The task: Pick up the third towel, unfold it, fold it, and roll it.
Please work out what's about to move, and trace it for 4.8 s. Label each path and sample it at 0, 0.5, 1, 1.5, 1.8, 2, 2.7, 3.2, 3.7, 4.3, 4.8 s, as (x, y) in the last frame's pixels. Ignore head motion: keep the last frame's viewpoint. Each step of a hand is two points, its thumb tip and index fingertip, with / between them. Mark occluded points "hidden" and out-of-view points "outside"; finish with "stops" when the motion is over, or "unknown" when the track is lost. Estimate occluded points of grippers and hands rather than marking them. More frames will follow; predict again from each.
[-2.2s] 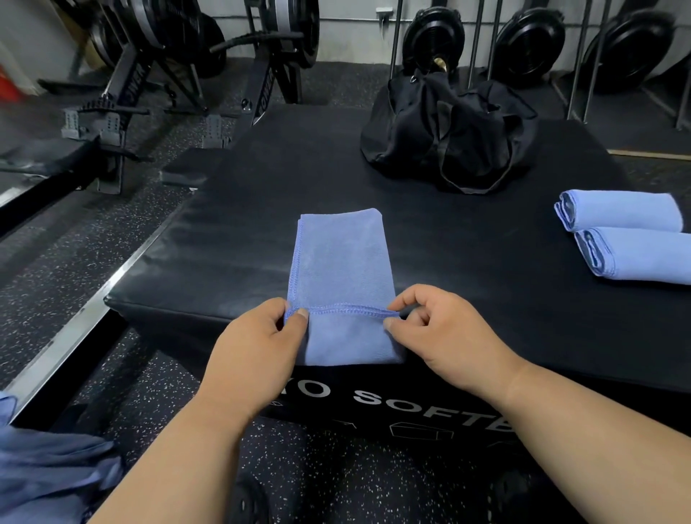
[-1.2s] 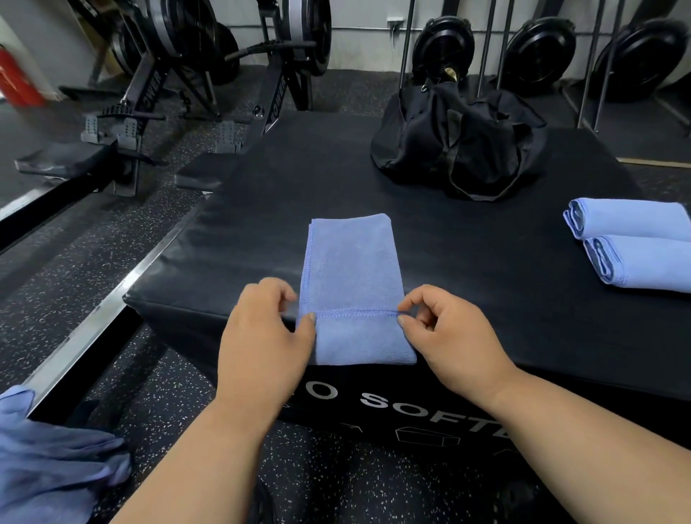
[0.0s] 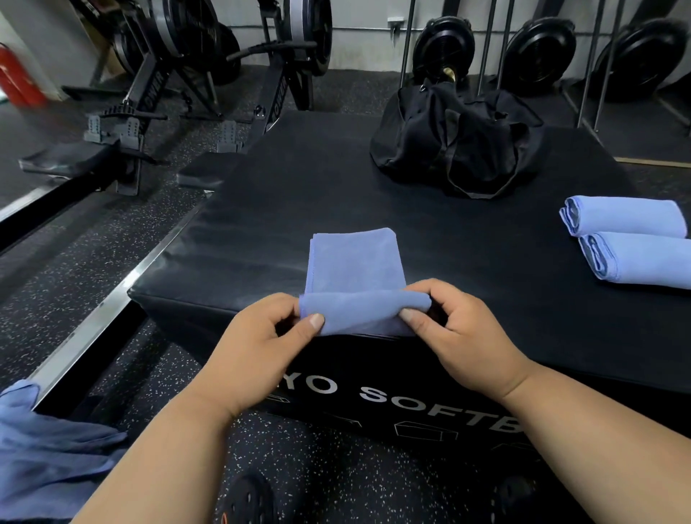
light blue towel: (358, 287) (362, 296) (358, 293) (368, 307) (367, 309) (365, 307) (404, 302) (459, 295) (446, 303) (452, 305) (538, 301)
left hand: (319, 317)/(320, 319) (316, 294)/(308, 278) (346, 365)/(351, 300) (330, 320)/(330, 295) (326, 285)/(324, 285) (324, 283)/(319, 298) (354, 276)/(357, 287) (443, 301)/(439, 272) (418, 304)/(393, 274) (405, 302)/(382, 274) (482, 296)/(468, 266)
right hand: (406, 311)/(399, 301) (402, 294)/(405, 277) (384, 354)/(373, 296) (402, 316)/(398, 291) (400, 285)/(400, 277) (394, 282)/(403, 265) (433, 270)/(446, 276) (462, 292)/(445, 264) (460, 304)/(452, 270) (485, 302)/(464, 269) (542, 315)/(544, 279)

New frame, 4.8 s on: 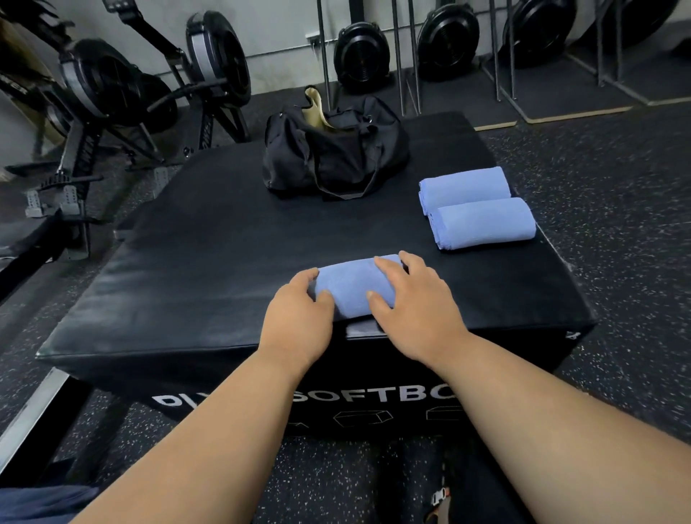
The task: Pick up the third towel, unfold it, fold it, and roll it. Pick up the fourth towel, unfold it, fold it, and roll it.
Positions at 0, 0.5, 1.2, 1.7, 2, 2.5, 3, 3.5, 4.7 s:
light blue towel: (354, 285) (480, 262) (490, 248) (484, 245) (486, 258) stops
light blue towel with Yoga Fitness logo: (0, 520) (0, 520) (0, 520) (0, 520) (0, 520) (0, 520) (0, 520) outside outside
left hand: (320, 290)/(314, 266) (473, 287)/(455, 248) (481, 270)/(450, 233) (476, 266)/(442, 239) (452, 277)/(423, 250) (190, 400)/(180, 378) outside outside outside
right hand: (373, 294)/(381, 262) (515, 271)/(510, 244) (527, 259)/(514, 227) (518, 257)/(510, 226) (491, 256)/(493, 225) (235, 376)/(219, 371) (108, 468)/(94, 469) (51, 475)/(35, 485) (27, 455)/(6, 462)

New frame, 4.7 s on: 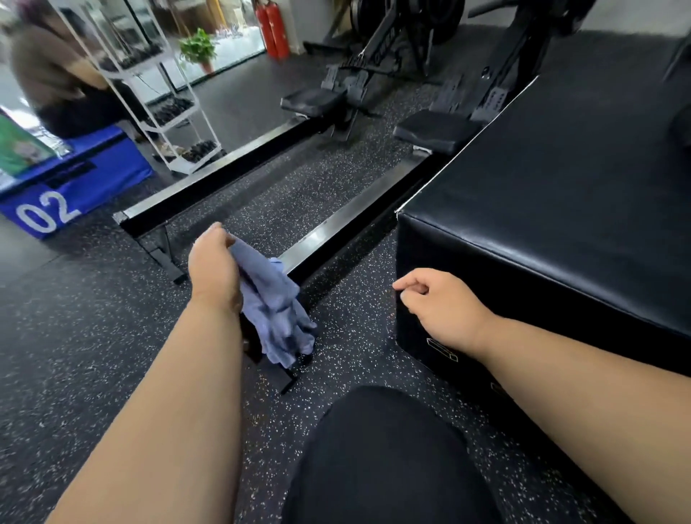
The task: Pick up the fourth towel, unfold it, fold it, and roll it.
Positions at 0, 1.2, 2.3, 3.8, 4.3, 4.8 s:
light blue towel with Yoga Fitness logo: (265, 290) outside outside outside outside outside
right hand: (408, 296)/(394, 291) outside outside outside outside outside

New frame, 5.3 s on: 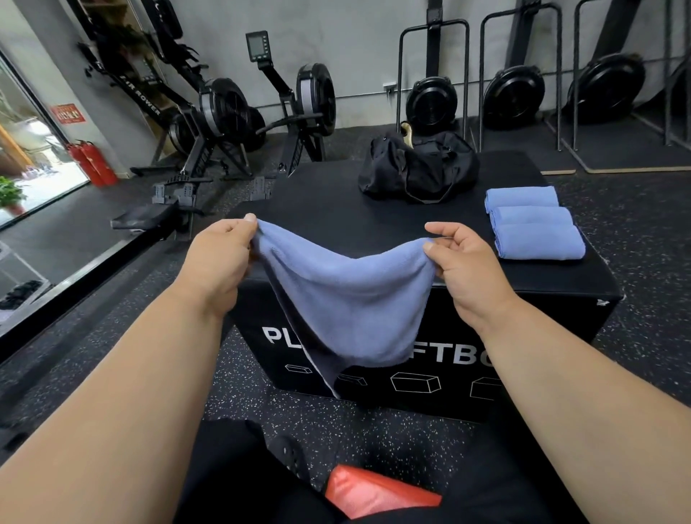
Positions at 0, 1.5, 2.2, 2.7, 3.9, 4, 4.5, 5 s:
light blue towel with Yoga Fitness logo: (348, 303) (335, 294) (326, 309) (342, 319) (356, 312) (354, 306) (360, 273) (358, 238)
left hand: (251, 215)/(257, 231) (281, 249)/(275, 229) (251, 273)/(246, 250) (253, 270)/(252, 262) (261, 261)/(261, 267) (260, 258)/(263, 263) (279, 202)/(283, 212) (313, 225)/(300, 218)
right hand: (427, 247)/(425, 229) (429, 193)/(431, 178) (411, 246)/(406, 228) (431, 239)/(427, 222) (444, 229)/(446, 245) (448, 230)/(445, 247) (441, 191)/(441, 203) (402, 214)/(401, 204)

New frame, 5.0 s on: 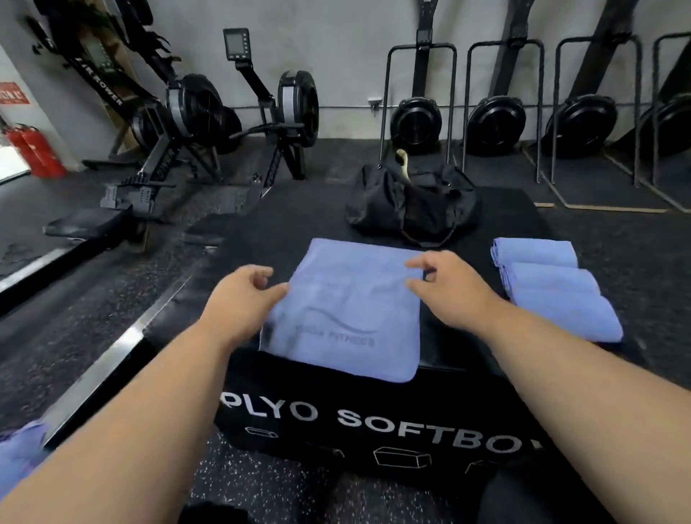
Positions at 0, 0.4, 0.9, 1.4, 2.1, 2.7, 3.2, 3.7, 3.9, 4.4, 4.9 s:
light blue towel with Yoga Fitness logo: (348, 305) (351, 312) (350, 310) (351, 310) (350, 311) (353, 321) (359, 341) (353, 347) (351, 347) (342, 342) (314, 360)
left hand: (290, 285)/(273, 272) (266, 338)/(260, 355) (267, 338)/(263, 347) (260, 338)/(261, 346) (262, 345)/(259, 353) (270, 344)/(261, 334) (345, 373)/(328, 373) (337, 384)/(323, 376) (339, 391)/(327, 377) (317, 406)/(311, 385) (235, 401)/(242, 367)
right hand: (406, 280)/(404, 265) (405, 365)/(431, 387) (408, 366)/(423, 391) (411, 370)/(433, 396) (399, 373)/(408, 393) (407, 370)/(418, 372) (368, 392)/(387, 395) (343, 399)/(357, 400) (336, 394)/(344, 400) (344, 386)/(321, 401) (415, 349)/(405, 323)

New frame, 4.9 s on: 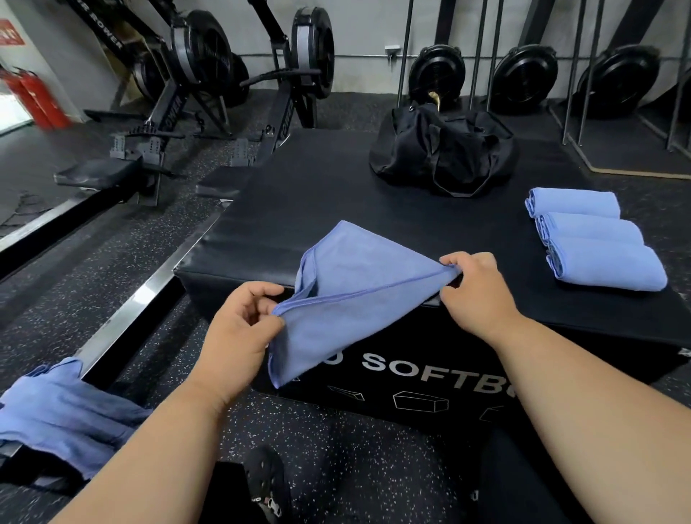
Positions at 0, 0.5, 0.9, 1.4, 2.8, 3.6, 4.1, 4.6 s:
light blue towel with Yoga Fitness logo: (351, 294) (324, 294) (309, 294) (284, 292) (276, 298) (392, 284) (485, 296) (455, 291)
left hand: (279, 326)/(284, 295) (229, 305)/(230, 282) (208, 304)/(208, 285) (195, 320)/(179, 321) (183, 324)/(173, 320) (273, 271)/(278, 256) (368, 253)/(379, 241) (370, 251)/(380, 248)
right hand: (451, 288)/(441, 263) (424, 305)/(414, 282) (412, 272)/(405, 254) (343, 224)/(330, 210) (331, 233)/(332, 235) (507, 223)/(508, 212) (614, 254)/(612, 249) (553, 252)/(547, 246)

